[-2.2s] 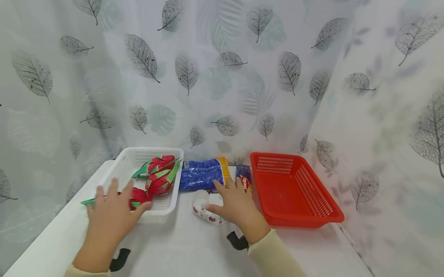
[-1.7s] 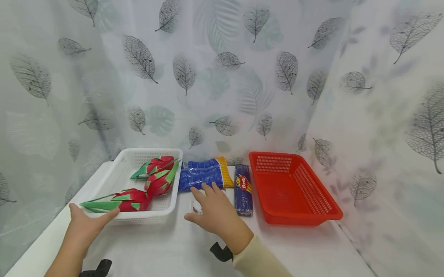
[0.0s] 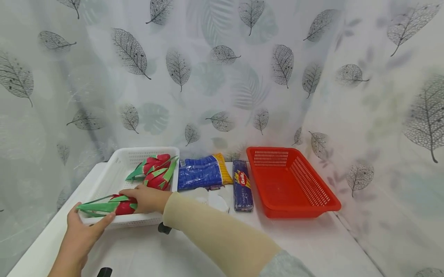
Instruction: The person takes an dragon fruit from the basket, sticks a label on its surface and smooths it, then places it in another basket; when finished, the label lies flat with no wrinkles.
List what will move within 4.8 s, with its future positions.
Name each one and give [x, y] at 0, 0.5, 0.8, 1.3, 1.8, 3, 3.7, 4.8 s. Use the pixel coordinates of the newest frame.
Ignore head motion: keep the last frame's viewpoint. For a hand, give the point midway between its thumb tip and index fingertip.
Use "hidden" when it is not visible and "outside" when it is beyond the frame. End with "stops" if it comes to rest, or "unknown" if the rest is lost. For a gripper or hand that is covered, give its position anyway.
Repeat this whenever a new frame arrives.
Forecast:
red and green dragon fruit: [123, 205] [124, 204] [124, 204] [125, 187] [169, 192] [219, 238] [217, 242] [210, 244]
right hand: [126, 205] [126, 206] [126, 204] [129, 188] [176, 194] [223, 240] [218, 243] [213, 245]

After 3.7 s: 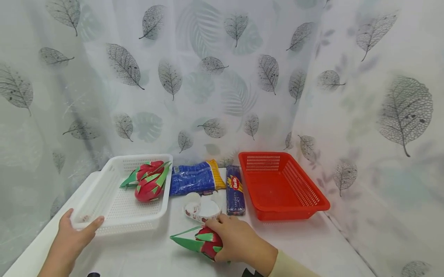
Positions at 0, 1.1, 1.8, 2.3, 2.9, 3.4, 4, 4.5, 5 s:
curled white strip of labels: [202, 208] [202, 208] [202, 208] [202, 208] [202, 208] [210, 208] [205, 212] [205, 197] [201, 190]
right hand: [208, 244] [203, 247] [204, 242] [211, 235] [218, 228] [222, 230] [219, 231] [221, 230] [219, 226]

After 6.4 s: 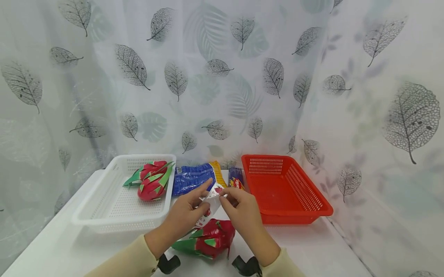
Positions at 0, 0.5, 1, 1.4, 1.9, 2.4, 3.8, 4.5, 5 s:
curled white strip of labels: [210, 205] [210, 205] [204, 209] [198, 207] [206, 206] [202, 209] stops
white and red fruit label sticker: [218, 191] [220, 189] [227, 184] [227, 192] [228, 200] [229, 200] [219, 233] [220, 235] [220, 237]
left hand: [213, 192] [212, 193] [209, 197] [204, 193] [208, 194] [219, 226] [216, 245] stops
right hand: [221, 197] [225, 194] [230, 194] [232, 201] [232, 203] [235, 199] [218, 236] [224, 234] [227, 235]

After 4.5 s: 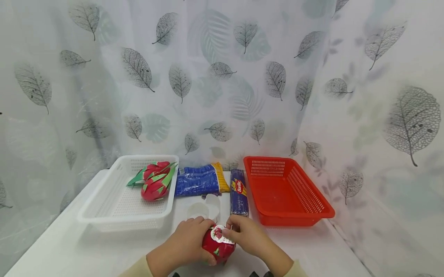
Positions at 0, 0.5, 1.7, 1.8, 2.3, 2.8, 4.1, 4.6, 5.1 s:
red and green dragon fruit: [216, 245] [216, 246] [215, 247] [214, 247] [214, 247] [214, 247] [215, 251] [212, 256] [259, 244]
white and red fruit label sticker: [221, 235] [221, 237] [219, 240] [219, 240] [218, 240] [219, 240] [219, 246] [221, 253] [273, 238]
left hand: [217, 244] [217, 244] [216, 248] [216, 247] [216, 248] [216, 247] [216, 247] [210, 242] [220, 223]
right hand: [225, 234] [228, 235] [215, 232] [217, 231] [220, 234] [225, 238] [213, 247] [213, 261] [266, 239]

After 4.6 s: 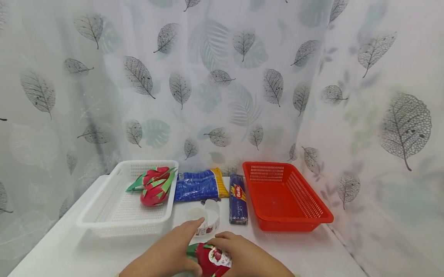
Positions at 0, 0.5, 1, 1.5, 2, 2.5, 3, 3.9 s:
red and green dragon fruit: [211, 259] [257, 248] [294, 197] [298, 191] [296, 198] [295, 205] stops
white and red fruit label sticker: [219, 257] [272, 242] [308, 199] [308, 189] [303, 194] [300, 201] [300, 204] [303, 205]
left hand: [208, 246] [219, 227] [250, 218] [267, 210] stops
right hand: [211, 265] [264, 243] [301, 196] [303, 187] [300, 195] [301, 204] [302, 205] [304, 207]

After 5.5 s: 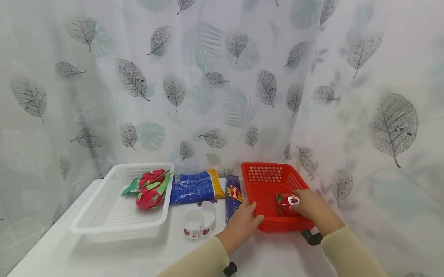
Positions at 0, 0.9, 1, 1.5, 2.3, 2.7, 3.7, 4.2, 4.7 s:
red and green dragon fruit: [151, 195] [151, 195] [151, 195] [151, 195] [150, 196] [148, 198] [148, 202] [144, 206] [143, 205]
right hand: [294, 201] [214, 201] [201, 203] [154, 208] [148, 204] [150, 199] [146, 214] [141, 216] [139, 214]

